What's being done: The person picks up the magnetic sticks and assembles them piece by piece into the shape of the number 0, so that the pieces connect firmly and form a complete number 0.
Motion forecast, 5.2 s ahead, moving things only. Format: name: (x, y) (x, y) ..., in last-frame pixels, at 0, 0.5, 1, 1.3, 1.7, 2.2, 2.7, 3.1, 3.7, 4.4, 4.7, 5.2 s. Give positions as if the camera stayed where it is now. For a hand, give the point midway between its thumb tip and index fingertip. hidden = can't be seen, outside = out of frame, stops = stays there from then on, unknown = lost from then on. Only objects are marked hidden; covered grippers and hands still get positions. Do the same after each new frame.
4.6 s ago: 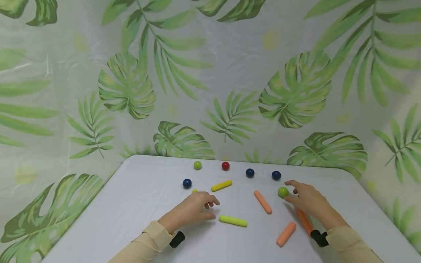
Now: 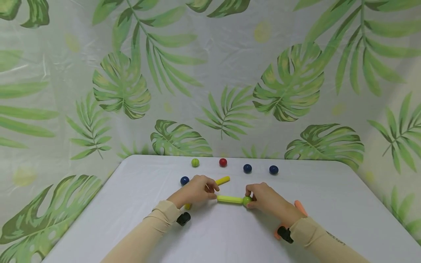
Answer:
dark blue magnetic ball: (185, 180) (185, 180) (185, 180) (185, 180) (185, 181) (185, 181) (186, 180) (190, 179) (200, 186) (206, 193) stops
left hand: (220, 194) (201, 177) (189, 173) (189, 174) (190, 178) (191, 180) (192, 179) (195, 179) (206, 186) (212, 193) stops

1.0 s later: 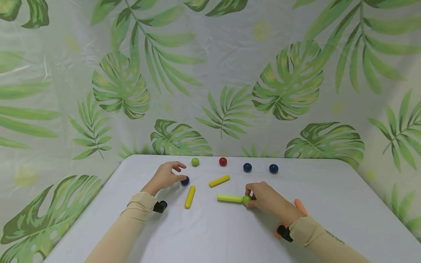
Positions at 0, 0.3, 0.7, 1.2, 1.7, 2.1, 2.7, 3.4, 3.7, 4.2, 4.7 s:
dark blue magnetic ball: (185, 180) (185, 180) (185, 180) (185, 180) (186, 179) (190, 179) (200, 185) (206, 192) stops
left hand: (189, 172) (189, 174) (190, 178) (191, 179) (192, 178) (195, 178) (206, 185) (212, 192) stops

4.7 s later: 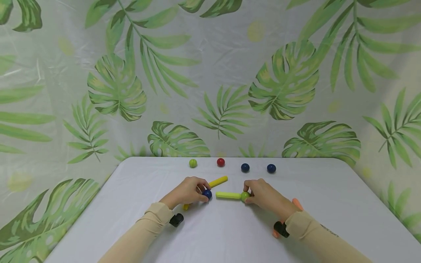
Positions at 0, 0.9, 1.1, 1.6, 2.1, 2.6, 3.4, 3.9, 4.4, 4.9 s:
left hand: (212, 195) (214, 194) (214, 194) (214, 194) (213, 194) (198, 186) (193, 194) (192, 197) (191, 200) (195, 204)
right hand: (247, 198) (246, 197) (246, 197) (245, 198) (244, 197) (235, 194) (214, 194) stops

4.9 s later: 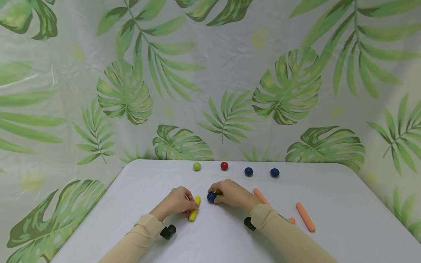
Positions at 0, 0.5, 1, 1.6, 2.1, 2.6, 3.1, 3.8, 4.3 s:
yellow magnetic stick: (195, 209) (203, 213) (208, 214) stops
left hand: (199, 206) (207, 210) (212, 211) (207, 200) (199, 180) (198, 168) (200, 165) stops

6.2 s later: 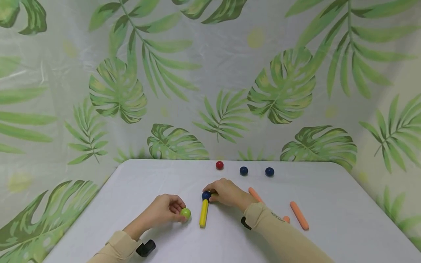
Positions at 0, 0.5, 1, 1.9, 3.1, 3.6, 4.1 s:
green magnetic ball: (185, 213) (192, 233) (198, 237) (200, 233) stops
left hand: (189, 214) (195, 233) (200, 237) (202, 231) (206, 232) stops
right hand: (209, 196) (209, 195) (210, 196) (210, 196) (219, 183) (218, 186) (223, 184)

